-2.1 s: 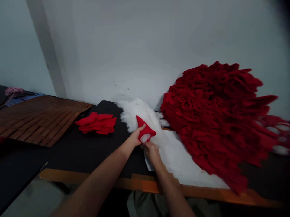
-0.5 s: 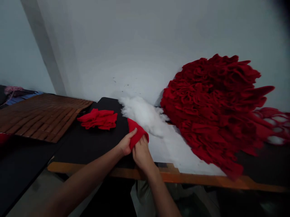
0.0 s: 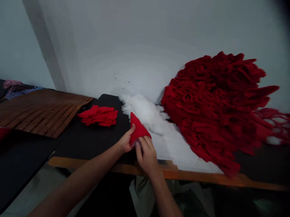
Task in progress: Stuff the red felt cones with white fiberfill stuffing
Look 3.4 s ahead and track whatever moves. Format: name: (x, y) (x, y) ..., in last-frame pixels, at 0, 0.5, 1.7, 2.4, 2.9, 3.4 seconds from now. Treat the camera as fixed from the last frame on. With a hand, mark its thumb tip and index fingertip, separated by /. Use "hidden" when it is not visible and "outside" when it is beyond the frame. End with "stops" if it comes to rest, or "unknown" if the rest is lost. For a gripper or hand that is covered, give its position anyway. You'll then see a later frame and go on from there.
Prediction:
red felt cone: (138, 130) (149, 129) (147, 132) (150, 135) (151, 136) (158, 139)
left hand: (134, 123)/(143, 127) (146, 138)/(143, 127) (142, 141)/(144, 136) (143, 140)/(142, 137) (144, 143)/(146, 140) (148, 141)/(148, 132)
right hand: (140, 144)/(136, 140) (153, 138)/(155, 130) (149, 140)/(153, 132) (154, 144)/(157, 137) (156, 146)/(157, 138) (162, 149)/(163, 149)

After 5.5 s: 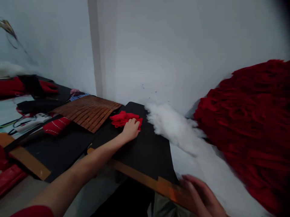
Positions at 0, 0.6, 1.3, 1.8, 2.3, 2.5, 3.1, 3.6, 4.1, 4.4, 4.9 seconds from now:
red felt cone: hidden hidden hidden (141, 122) (164, 139) (166, 147) (168, 146) (173, 146) (165, 148) (168, 147) (170, 153)
small stack of flat red felt cones: (125, 120) (134, 127) (133, 129) (136, 133) (132, 128) stops
small tuft of white fiberfill: hidden (158, 134) (188, 142) (181, 140) (181, 155) (165, 158) hidden hidden (173, 152) (167, 152) hidden
left hand: (139, 130)/(140, 127) (145, 143)/(145, 143) (164, 144)/(166, 141) (141, 121)/(141, 119) (162, 142)/(161, 141) (161, 146)/(160, 145) (169, 152)/(171, 154) (167, 153)/(168, 154) (164, 144)/(165, 143) (165, 147)/(168, 147) (172, 168)/(181, 172)
right hand: (187, 178)/(186, 173) (160, 137)/(157, 138) (190, 140)/(189, 139) (183, 141)/(182, 137) (180, 156)/(180, 152) (166, 158)/(165, 155) (166, 148)/(164, 143) (174, 149)/(173, 146) (180, 153)/(179, 154) (169, 152)/(167, 151) (175, 151)/(177, 149)

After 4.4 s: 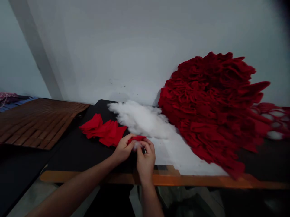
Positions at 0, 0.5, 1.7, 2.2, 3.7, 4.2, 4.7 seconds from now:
red felt cone: (138, 140) (140, 145) (130, 146) (130, 147) (132, 148) (134, 152) (133, 154)
left hand: (136, 141)/(139, 139) (142, 159)/(150, 159) (130, 131)/(132, 129) (130, 132)/(132, 131) (129, 130)/(129, 129) (136, 139)/(139, 135) (131, 133)/(135, 131)
right hand: (139, 145)/(138, 144) (145, 141)/(147, 139) (128, 155)/(126, 141) (134, 158)/(127, 147) (131, 156)/(127, 141) (128, 157)/(130, 139) unknown

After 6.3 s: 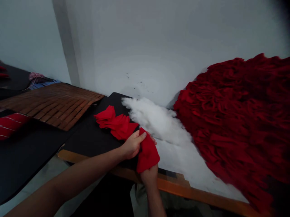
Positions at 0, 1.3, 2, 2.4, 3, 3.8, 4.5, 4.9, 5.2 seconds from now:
red felt cone: (147, 153) (138, 160) (140, 158) (140, 158) (140, 158) (156, 156) (156, 142) (152, 141) (148, 141)
large clump of white fiberfill: hidden hidden (173, 136) (167, 135) (211, 145) (161, 191) (156, 161) (155, 159) (155, 159)
left hand: (147, 133)/(148, 135) (149, 142)/(145, 139) (152, 129)/(156, 129) (157, 136)/(160, 131) (160, 142)/(169, 127) (151, 153)/(158, 154) (162, 148)/(166, 148) (147, 135)/(152, 134) (145, 134)/(146, 132)
right hand: (142, 154)/(148, 141) (156, 134)/(163, 124) (171, 137)/(167, 134) (167, 140)/(166, 136) (212, 146)/(215, 141) (159, 195)/(162, 183) (158, 162)/(157, 150) (163, 156)/(154, 151) (160, 159)/(151, 151)

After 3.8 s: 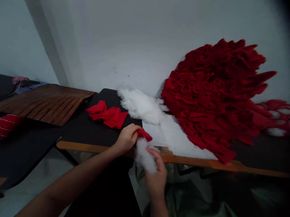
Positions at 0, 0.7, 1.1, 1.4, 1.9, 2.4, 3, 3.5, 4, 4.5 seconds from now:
red felt cone: (143, 134) (142, 124) (141, 125) (137, 125) (137, 125) (136, 126) (138, 129) (137, 123) (136, 123) (145, 120)
large clump of white fiberfill: (145, 157) (142, 137) (143, 138) (143, 137) (149, 137) (139, 136) (148, 141) (137, 134) (143, 131) (149, 128)
left hand: (137, 131)/(143, 131) (145, 125)/(149, 126) (135, 119)/(139, 118) (133, 119)/(133, 117) (137, 116)/(136, 122) (138, 117)/(138, 120) (133, 122)/(135, 121) (139, 124)/(137, 121) (140, 129)/(146, 129) (140, 122)/(141, 123)
right hand: (144, 160)/(146, 151) (144, 138)/(142, 129) (149, 135)/(142, 132) (147, 137)/(139, 132) (153, 139)/(148, 134) (146, 132)/(136, 122) (155, 141)/(145, 137) (142, 138)/(138, 130) unknown

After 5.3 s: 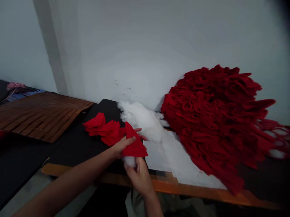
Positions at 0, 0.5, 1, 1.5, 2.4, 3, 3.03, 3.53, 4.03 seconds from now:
red felt cone: (134, 143) (135, 145) (136, 144) (138, 148) (136, 150) (140, 152) (139, 151) (136, 146) (136, 141)
large clump of white fiberfill: (139, 156) (130, 161) (131, 161) (136, 165) (132, 168) (137, 169) (136, 167) (136, 161) (137, 153)
left hand: (136, 138)/(141, 131) (139, 136)/(140, 127) (137, 134)/(138, 128) (137, 133)/(139, 129) (138, 135)/(139, 132) (134, 131)/(140, 132) (135, 131)/(141, 134) (132, 129)/(137, 135) (134, 130)/(136, 132)

